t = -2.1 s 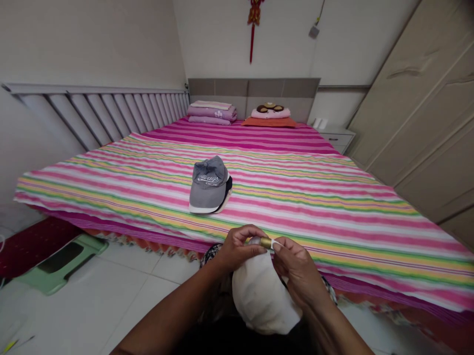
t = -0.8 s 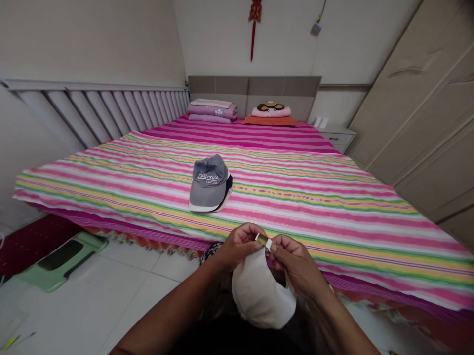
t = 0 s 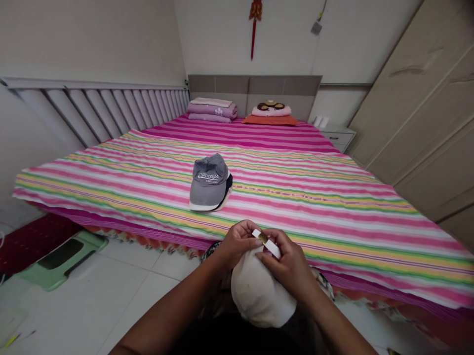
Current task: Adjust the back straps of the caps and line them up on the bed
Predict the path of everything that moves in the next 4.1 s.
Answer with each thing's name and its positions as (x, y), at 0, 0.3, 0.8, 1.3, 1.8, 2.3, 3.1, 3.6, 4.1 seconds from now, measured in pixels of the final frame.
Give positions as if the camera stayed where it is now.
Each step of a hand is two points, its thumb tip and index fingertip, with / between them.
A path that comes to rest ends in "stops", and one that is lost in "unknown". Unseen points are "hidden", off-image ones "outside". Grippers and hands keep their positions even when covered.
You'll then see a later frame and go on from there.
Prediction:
white CK baseball cap: (259, 290) (261, 290) (273, 288) (266, 292) (269, 298) (271, 300) (275, 300) (276, 298) (278, 297)
left hand: (262, 243)/(259, 233) (259, 234)/(259, 236) (258, 234)/(260, 237) (250, 233)/(250, 237) (255, 236)/(256, 243) (261, 240)/(260, 242) (266, 243)/(263, 244) (265, 248)/(263, 240) (261, 245)/(255, 233)
right hand: (261, 250)/(263, 234) (265, 245)/(259, 235) (275, 247)/(267, 241) (282, 249)/(273, 262) (282, 248)/(284, 267) (274, 243)/(277, 254) (278, 244)/(281, 253) (285, 231)/(278, 248) (287, 235)/(278, 248)

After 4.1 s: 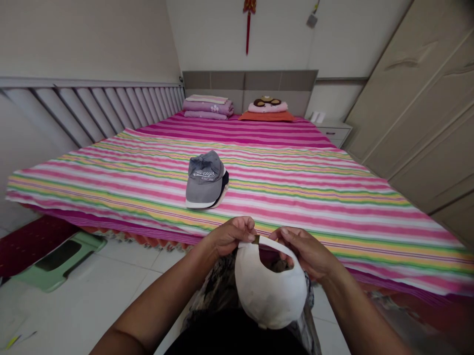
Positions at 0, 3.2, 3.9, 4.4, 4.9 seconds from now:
white CK baseball cap: (271, 289) (341, 199) (340, 195) stops
left hand: (255, 239)/(250, 229) (265, 247)/(268, 237) unknown
right hand: (280, 229)/(272, 242) (353, 214)/(353, 211) unknown

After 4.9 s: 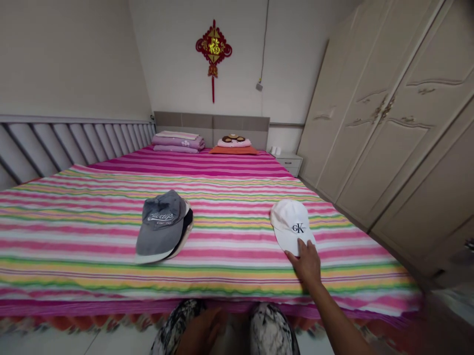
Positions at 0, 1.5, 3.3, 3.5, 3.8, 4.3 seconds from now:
gray Always baseball cap: (161, 225) (165, 225) (223, 307) (227, 311) (236, 309) (239, 330)
left hand: (216, 325)/(221, 311) (142, 249)/(141, 252) unknown
right hand: (289, 250)/(300, 239) (225, 329)/(221, 324) (261, 267)/(240, 286) (257, 278)/(249, 292) (271, 288)/(265, 292) (278, 295)/(269, 292)

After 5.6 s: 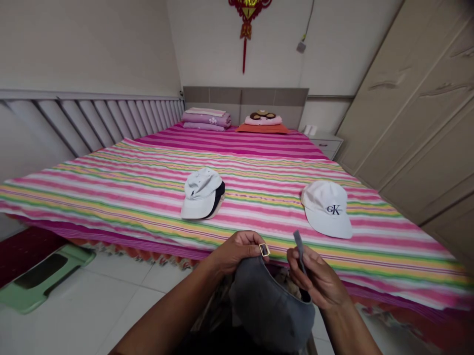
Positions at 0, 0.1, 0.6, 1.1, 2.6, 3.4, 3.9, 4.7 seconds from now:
gray Always baseball cap: (270, 308) (270, 309) (270, 310) (268, 311) (264, 311) (264, 302) (259, 301) (264, 302)
left hand: (263, 251)/(265, 249) (264, 252)/(266, 249) (265, 255)/(265, 247) (265, 253)/(265, 246) (264, 249)/(260, 257) (261, 254)/(255, 255) (256, 255)/(248, 252) (261, 265)/(263, 254)
right hand: (302, 254)/(295, 256) (295, 254)/(291, 255) (278, 250)/(279, 258) (274, 253)/(279, 263) (271, 255)/(271, 251) (264, 264)/(267, 260) (278, 247)/(270, 256) (266, 259)/(270, 262)

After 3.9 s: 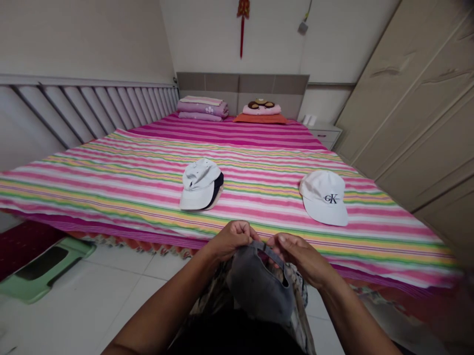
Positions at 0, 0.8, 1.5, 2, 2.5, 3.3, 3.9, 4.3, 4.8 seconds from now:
gray Always baseball cap: (258, 285) (263, 285) (258, 292) (258, 294) (258, 295) (258, 294) (257, 294) (259, 293) (260, 289)
left hand: (256, 243)/(247, 239) (261, 252)/(263, 242) (268, 255)/(269, 255) (266, 250)/(263, 251) (266, 254)/(263, 254) (268, 256)/(263, 256) (269, 258)/(266, 260) (264, 252)/(263, 254) (257, 246)/(257, 246)
right hand: (277, 235)/(269, 243) (266, 246)/(269, 249) (267, 243)/(264, 237) (273, 240)/(273, 250) (271, 252)/(275, 257) (270, 255)/(275, 258) (270, 257)/(277, 261) (270, 252)/(272, 252) (261, 254)/(257, 241)

